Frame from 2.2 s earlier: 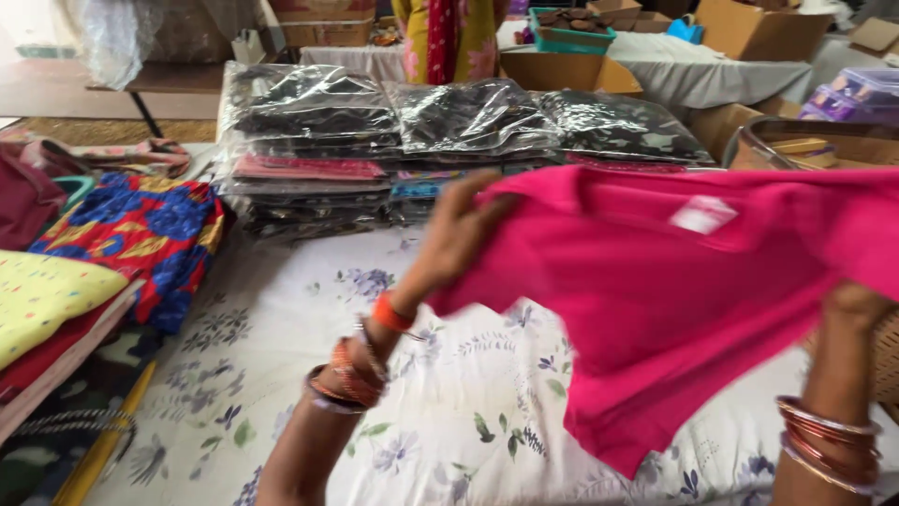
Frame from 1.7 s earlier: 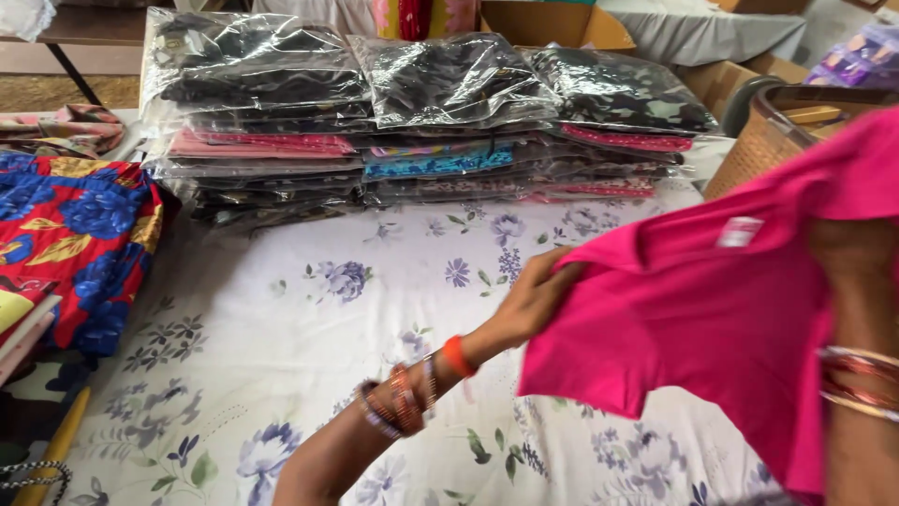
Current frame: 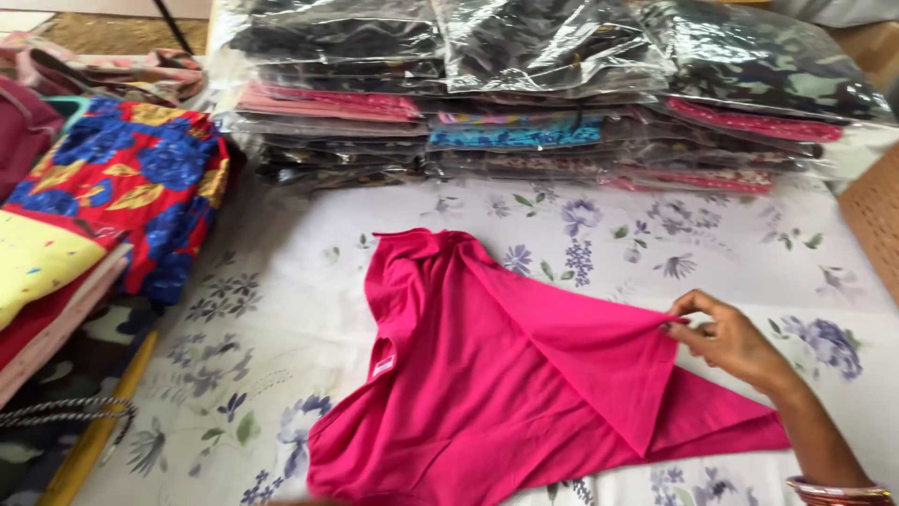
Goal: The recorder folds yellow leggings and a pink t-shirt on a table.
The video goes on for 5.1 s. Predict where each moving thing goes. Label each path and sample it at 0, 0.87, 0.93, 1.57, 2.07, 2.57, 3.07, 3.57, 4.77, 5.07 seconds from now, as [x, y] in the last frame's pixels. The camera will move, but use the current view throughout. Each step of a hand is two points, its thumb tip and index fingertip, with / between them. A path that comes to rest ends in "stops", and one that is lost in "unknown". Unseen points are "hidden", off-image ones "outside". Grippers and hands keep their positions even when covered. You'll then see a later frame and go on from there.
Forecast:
pink t-shirt: [513, 387] [550, 311] [546, 306] [538, 312] [530, 318] [551, 331] [554, 361] [540, 345] [544, 321] [535, 334]
left hand: outside/[337, 479] [406, 181]/[401, 166] [412, 183]/[405, 164] unknown
right hand: [665, 331]/[671, 324] [704, 188]/[718, 173] [693, 188]/[709, 166] [774, 362]/[798, 343] [758, 411]/[775, 413] [833, 428]/[832, 401] [816, 478]/[802, 452] [607, 379]/[599, 338] [508, 403]/[485, 358] [627, 249]/[615, 229]

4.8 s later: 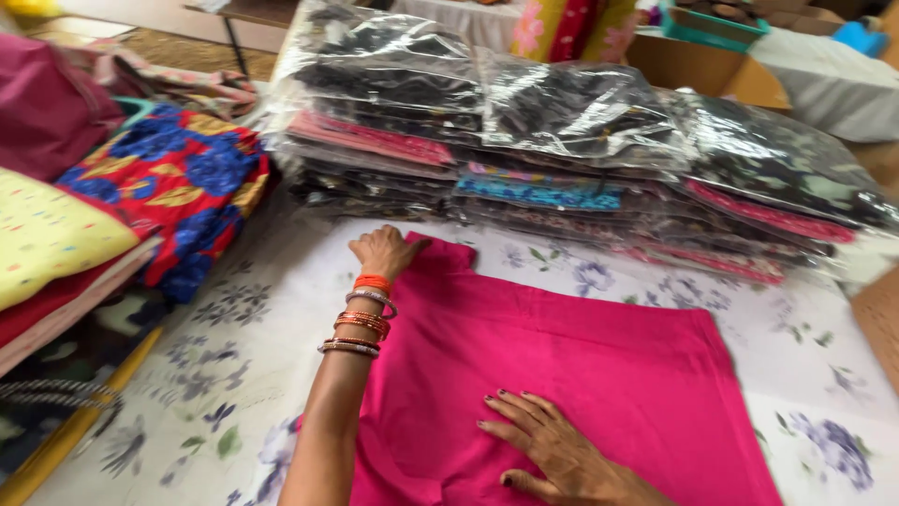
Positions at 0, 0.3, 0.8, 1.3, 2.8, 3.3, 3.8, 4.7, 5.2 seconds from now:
pink t-shirt: [548, 387] [535, 399] [555, 400] [540, 399] [532, 389] [547, 420] [545, 427] stops
left hand: [427, 243]/[392, 242] [436, 247]/[415, 236] [417, 230]/[407, 222] [391, 230]/[369, 233] [316, 432]/[293, 408] [299, 436]/[299, 400] [381, 398]/[378, 356] [391, 279]/[372, 259] [481, 495]/[501, 428]
right hand: [505, 472]/[486, 419] [639, 323]/[628, 301] [713, 312]/[707, 298] [711, 307]/[714, 288] [513, 438]/[510, 384] outside/[352, 468] outside outside outside/[719, 489]

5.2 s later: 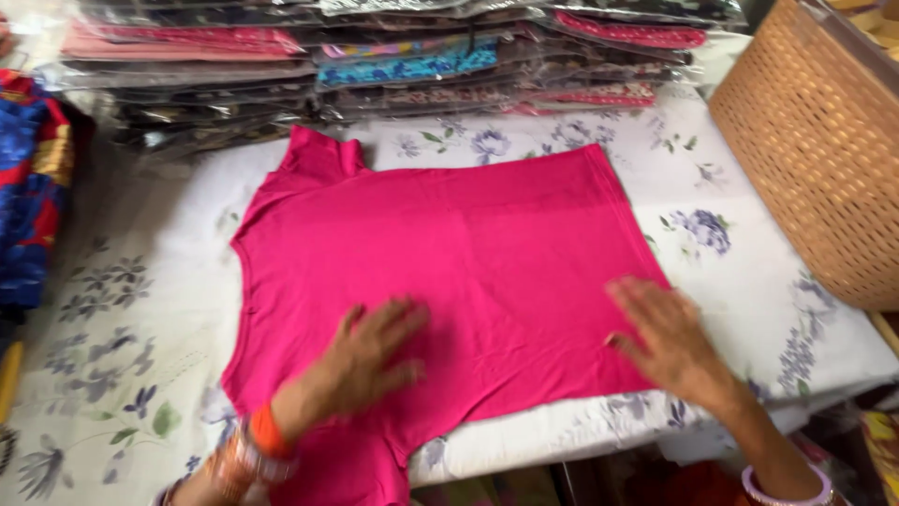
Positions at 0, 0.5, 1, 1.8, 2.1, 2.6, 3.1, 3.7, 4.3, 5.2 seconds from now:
pink t-shirt: [449, 288] [455, 281] [465, 279] [467, 281] [471, 279] [463, 278] [460, 277] stops
left hand: [417, 368]/[420, 306] [403, 485]/[403, 413] [427, 367]/[419, 335] [479, 301]/[471, 241] [484, 313]/[486, 257] [469, 250]/[456, 208] [366, 163]/[355, 149] [451, 230]/[436, 190] [300, 195]/[287, 166] [291, 242]/[269, 208]
right hand: [607, 342]/[606, 288] [658, 327]/[688, 299] [654, 266]/[672, 232] [609, 183]/[622, 178] [611, 178]/[620, 162] [597, 157]/[623, 146] [589, 153]/[605, 147] [478, 221]/[476, 184] [583, 174]/[604, 144] [612, 270]/[624, 229]

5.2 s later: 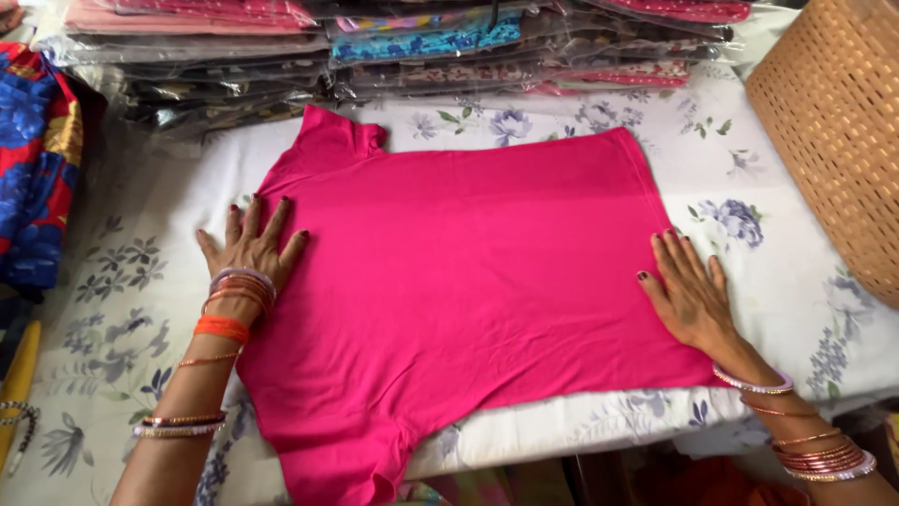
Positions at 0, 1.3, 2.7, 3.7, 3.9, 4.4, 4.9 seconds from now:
left hand: [307, 235]/[286, 199] [429, 386]/[420, 323] [407, 378]/[405, 322] [315, 332]/[279, 289] [415, 324]/[396, 272] [304, 289]/[277, 255] [316, 210]/[308, 185]
right hand: [640, 278]/[655, 235] [507, 435]/[486, 365] [751, 383]/[763, 382] [620, 301]/[638, 255] [530, 337]/[525, 284] [648, 283]/[665, 242] [552, 238]/[555, 198]

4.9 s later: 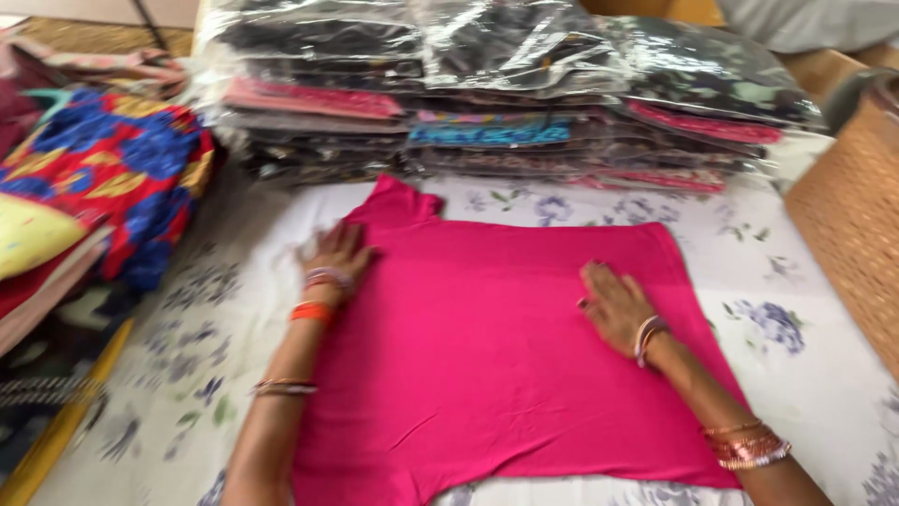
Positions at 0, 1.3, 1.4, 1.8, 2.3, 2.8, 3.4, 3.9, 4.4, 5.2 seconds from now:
left hand: [371, 258]/[367, 236] [332, 236]/[322, 209] [333, 233]/[316, 206] [430, 276]/[419, 240] [323, 228]/[309, 202] [436, 374]/[441, 331] [359, 364]/[370, 309] [352, 380]/[345, 337] [347, 385]/[344, 343] [363, 385]/[375, 328]
right hand: [583, 305]/[588, 268] [631, 235]/[654, 212] [627, 232]/[653, 210] [521, 291]/[515, 253] [643, 234]/[666, 213] [536, 394]/[528, 339] [635, 387]/[652, 336] [540, 498]/[505, 456] [621, 479]/[615, 460] [592, 482]/[588, 451]

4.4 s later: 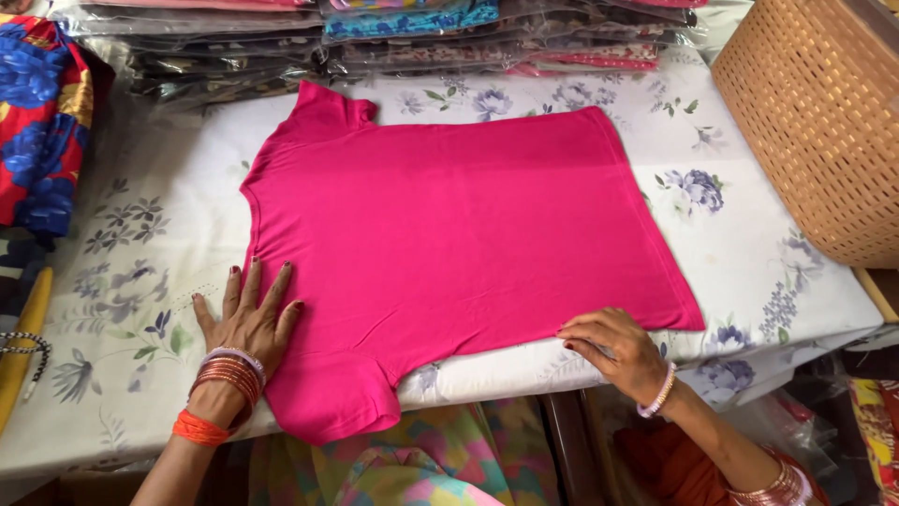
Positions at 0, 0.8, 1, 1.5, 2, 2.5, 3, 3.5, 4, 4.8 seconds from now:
pink t-shirt: [457, 232] [458, 239] [458, 239] [458, 239] [448, 243] [452, 245] [456, 239] [463, 221] [459, 209] [460, 202]
left hand: [297, 306]/[287, 266] [313, 302]/[315, 244] [398, 330]/[398, 274] [337, 408]/[315, 332] [326, 438]/[337, 416] [325, 371]/[329, 360] [372, 362]/[364, 289] [330, 243]/[334, 233] [239, 185]/[232, 175] [256, 244]/[244, 241]
right hand: [567, 351]/[561, 335] [540, 356]/[536, 331] [562, 325]/[554, 273] [652, 333]/[656, 283] [584, 344]/[573, 299] [551, 356]/[540, 304] [631, 335]/[620, 312] [682, 252]/[677, 240] [642, 201]/[652, 190] [656, 229]/[672, 192]

